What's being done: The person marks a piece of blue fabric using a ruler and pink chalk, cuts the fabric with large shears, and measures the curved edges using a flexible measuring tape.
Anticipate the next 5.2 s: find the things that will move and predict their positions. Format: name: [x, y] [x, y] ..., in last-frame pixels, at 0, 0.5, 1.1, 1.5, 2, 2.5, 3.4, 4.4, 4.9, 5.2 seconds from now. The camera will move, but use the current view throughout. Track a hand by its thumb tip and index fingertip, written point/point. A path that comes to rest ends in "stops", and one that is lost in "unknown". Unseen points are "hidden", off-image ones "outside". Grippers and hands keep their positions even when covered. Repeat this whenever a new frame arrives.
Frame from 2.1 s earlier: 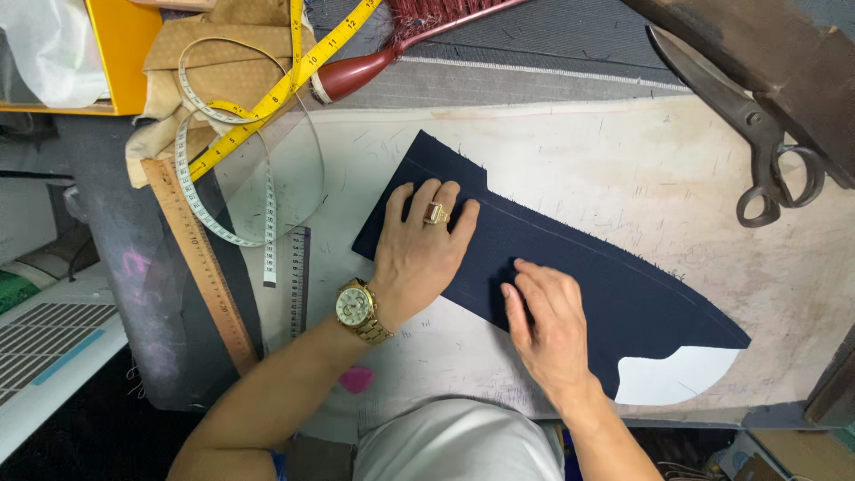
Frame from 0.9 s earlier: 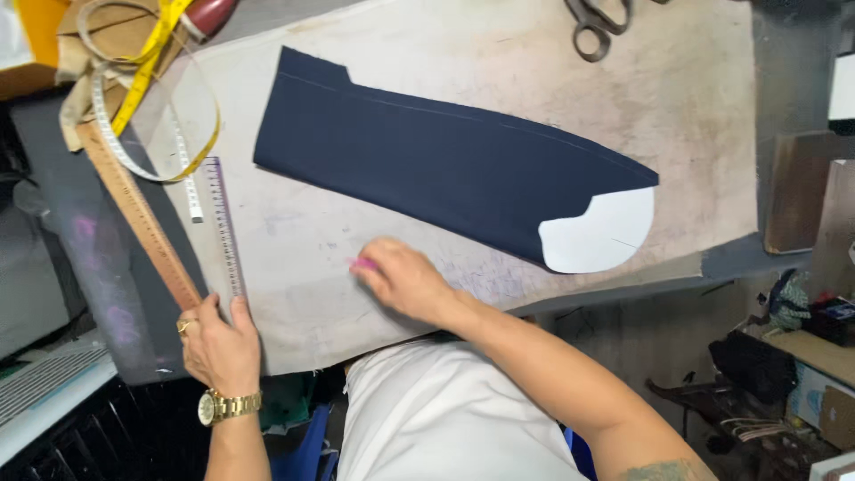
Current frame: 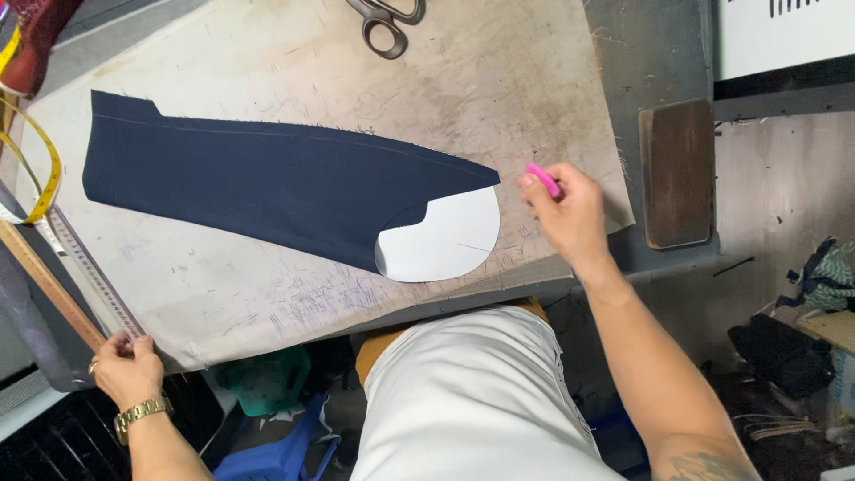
pink tailor's chalk: [542, 179] [560, 188] [543, 156] [538, 158] [520, 163] [522, 172] [496, 167] [501, 166] [511, 222] [565, 214]
clear straight ruler: [91, 274] [252, 198] [468, 136] [481, 133] [484, 130] [485, 129] [483, 134] [481, 135] [479, 140] [471, 145]
left hand: [144, 337]/[125, 331] [293, 279]/[289, 275] [451, 204]/[465, 149] [472, 206]/[480, 153] [474, 207]/[482, 152] [476, 205]/[482, 151] [475, 204]/[482, 150] [474, 202]/[480, 148] [472, 204]/[480, 153] [468, 235]/[434, 227]
right hand: [525, 181]/[525, 183] [550, 186]/[540, 185] [535, 150]/[525, 149] [529, 155]/[524, 150] [513, 160]/[504, 157] [517, 174]/[516, 165] [492, 167]/[505, 155] [502, 168]/[509, 157] [507, 224]/[512, 210] [562, 216]/[570, 206]

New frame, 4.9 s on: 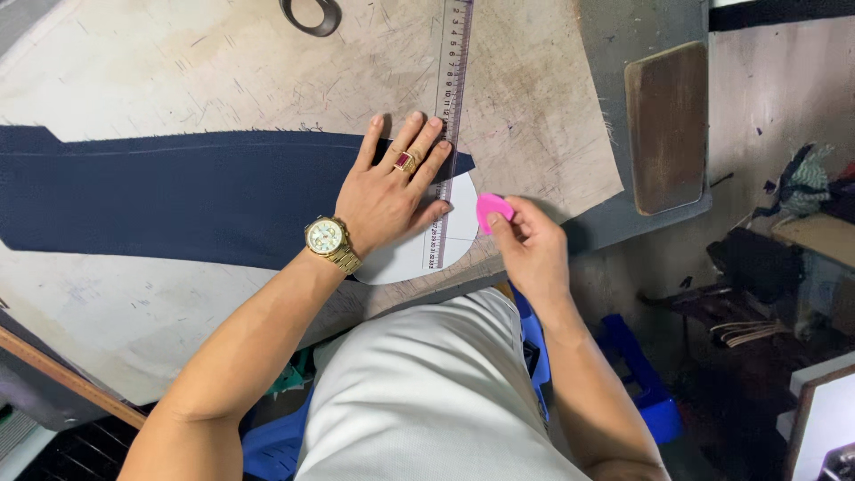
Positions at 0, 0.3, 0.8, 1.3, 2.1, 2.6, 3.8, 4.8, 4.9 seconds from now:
navy blue fabric piece: [227, 196] [227, 196] [227, 196] [227, 196] [229, 200] [225, 202] [267, 187] [203, 192] [203, 192]
pink tailor's chalk: [493, 210] [550, 192] [562, 184] stops
clear straight ruler: [448, 127] [444, 149] [301, 258] [55, 434] stops
short dark wooden block: [667, 128] [667, 128] [667, 128] [667, 128] [667, 128] [612, 104] [549, 216] stops
left hand: [449, 201]/[450, 144] [449, 231]/[411, 227] [309, 275]/[301, 268] [53, 332]/[9, 329] [33, 187]/[13, 155] [206, 319]/[171, 316] [128, 196]/[104, 145] [192, 283]/[195, 267] [290, 273]/[304, 259]
right hand: [490, 218]/[493, 201] [548, 200]/[556, 186] [469, 163]/[482, 147] [418, 150]/[422, 118] [545, 120]/[569, 93] [577, 143]/[614, 116] [428, 171]/[426, 138] [514, 239]/[507, 235] [540, 214]/[555, 199]

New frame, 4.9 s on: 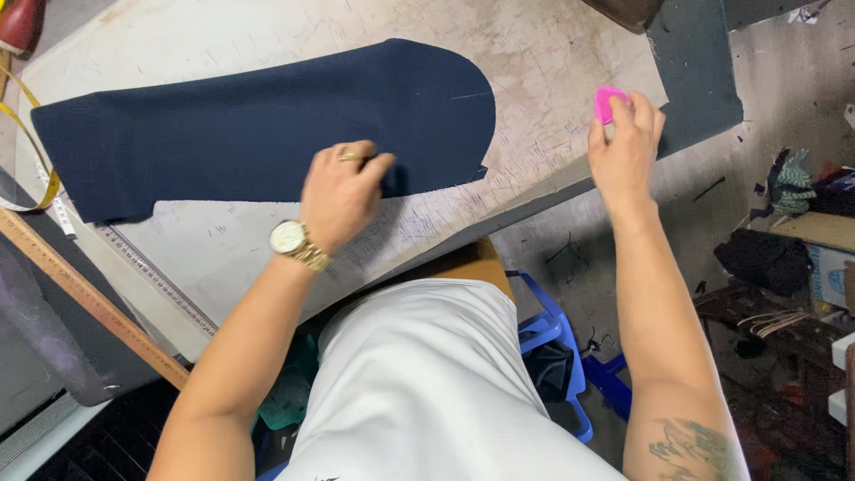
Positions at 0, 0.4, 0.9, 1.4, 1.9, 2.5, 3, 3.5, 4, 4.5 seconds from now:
pink tailor's chalk: [609, 103] [608, 106] [496, 131] [493, 134] [488, 132] [494, 132] [516, 173] [501, 173] [500, 164] [522, 202]
clear straight ruler: [154, 278] [154, 278] [154, 278] [154, 278] [154, 278] [187, 268] [522, 123] [536, 138] [531, 140] [508, 139]
left hand: [372, 182]/[390, 161] [422, 177]/[431, 169] [424, 176]/[444, 163] [444, 180]/[454, 169] [195, 240]/[187, 234] [216, 300]/[216, 304] [458, 189]/[452, 154] [470, 202]/[487, 155] [470, 200]/[490, 155] [422, 213]/[426, 191]
right hand: [596, 122]/[611, 101] [590, 118]/[628, 89] [495, 133]/[496, 142] [491, 136]/[488, 140] [487, 134]/[498, 141] [492, 133]/[498, 140] [517, 175]/[517, 171] [502, 176]/[504, 172] [501, 167]/[503, 160] [524, 207]/[533, 199]

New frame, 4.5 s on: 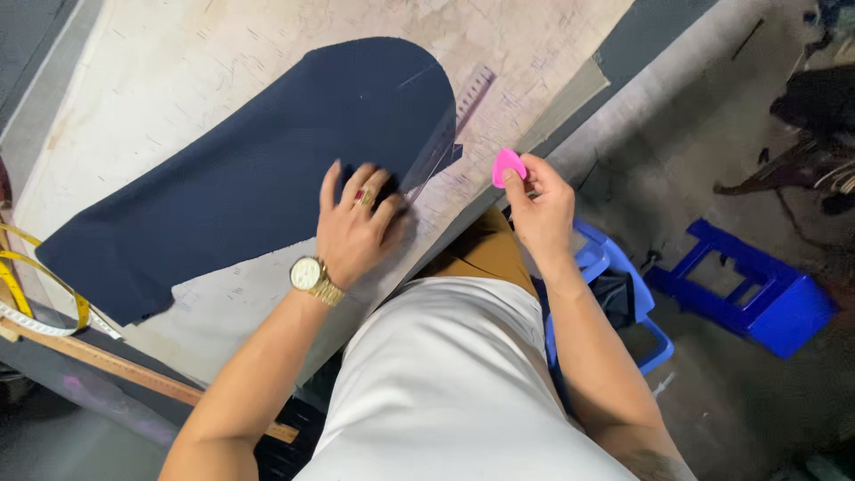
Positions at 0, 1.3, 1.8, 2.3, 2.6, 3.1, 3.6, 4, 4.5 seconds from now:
navy blue fabric piece: [254, 174] [247, 205] [241, 173] [229, 161] stops
pink tailor's chalk: [508, 167] [575, 35] [575, 35] [575, 35] [575, 35] [580, 32] [593, 27] [587, 39] outside
clear straight ruler: [438, 144] [245, 345] stops
wooden ruler: [163, 390] [163, 390] [163, 390] [163, 390] [163, 390] [138, 396] [182, 383] stops
long translucent curved ruler: hidden hidden hidden hidden hidden hidden hidden [55, 380] outside
left hand: [406, 218]/[400, 197] [322, 300]/[318, 287] [147, 205]/[114, 205] [198, 223]/[160, 210] [199, 244]/[165, 230] [170, 397]/[161, 392] [108, 380]/[77, 389] [86, 415]/[88, 421] outside
right hand: [510, 173]/[518, 161] [370, 99]/[348, 77] outside [445, 194]/[441, 192] [512, 134]/[502, 125] [580, 32]/outside [572, 31]/[599, 9] [582, 32]/[581, 45] [484, 6]/[488, 18]

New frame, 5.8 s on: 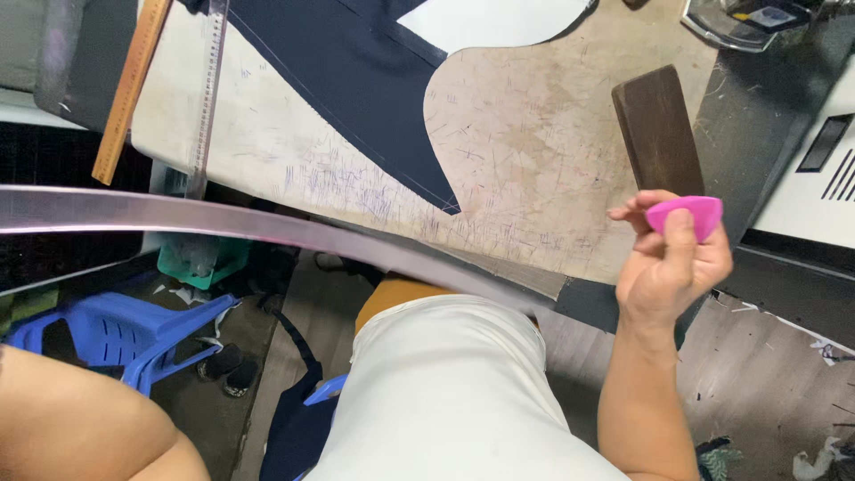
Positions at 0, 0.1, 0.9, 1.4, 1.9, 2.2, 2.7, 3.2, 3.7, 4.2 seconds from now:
pink tailor's chalk: [685, 216] [723, 221] [477, 248] [444, 249] [441, 246] stops
long translucent curved ruler: [227, 220] [269, 95] [377, 126] [406, 126] [410, 127] [415, 134] stops
left hand: [33, 297]/[43, 260] [94, 273]/[102, 240] [427, 205]/[413, 168] [422, 178]/[419, 137] [418, 167]/[421, 130] [428, 174]/[423, 141] [437, 185]/[425, 140] stops
right hand: [675, 211]/[654, 210] [711, 214]/[689, 212] [472, 253]/[474, 250] [444, 257]/[445, 257] stops

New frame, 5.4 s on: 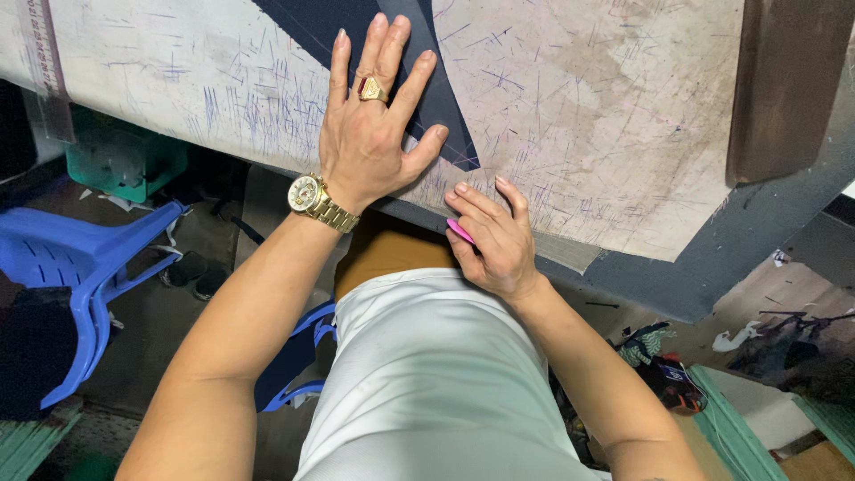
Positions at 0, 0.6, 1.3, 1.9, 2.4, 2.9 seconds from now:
pink tailor's chalk: [461, 232] [459, 228] [483, 82] [460, 61] [471, 108] [557, 211]
long translucent curved ruler: [415, 33] outside outside outside outside outside
left hand: [444, 125]/[434, 55] [456, 147]/[431, 72] [451, 159]/[430, 72] [450, 158]/[430, 72] [451, 157]/[431, 70] [444, 164]/[441, 69]
right hand: [452, 227]/[455, 228] [452, 225]/[450, 219] [468, 98]/[487, 76] [461, 72]/[463, 38] [475, 116]/[464, 89] [559, 218]/[551, 209]

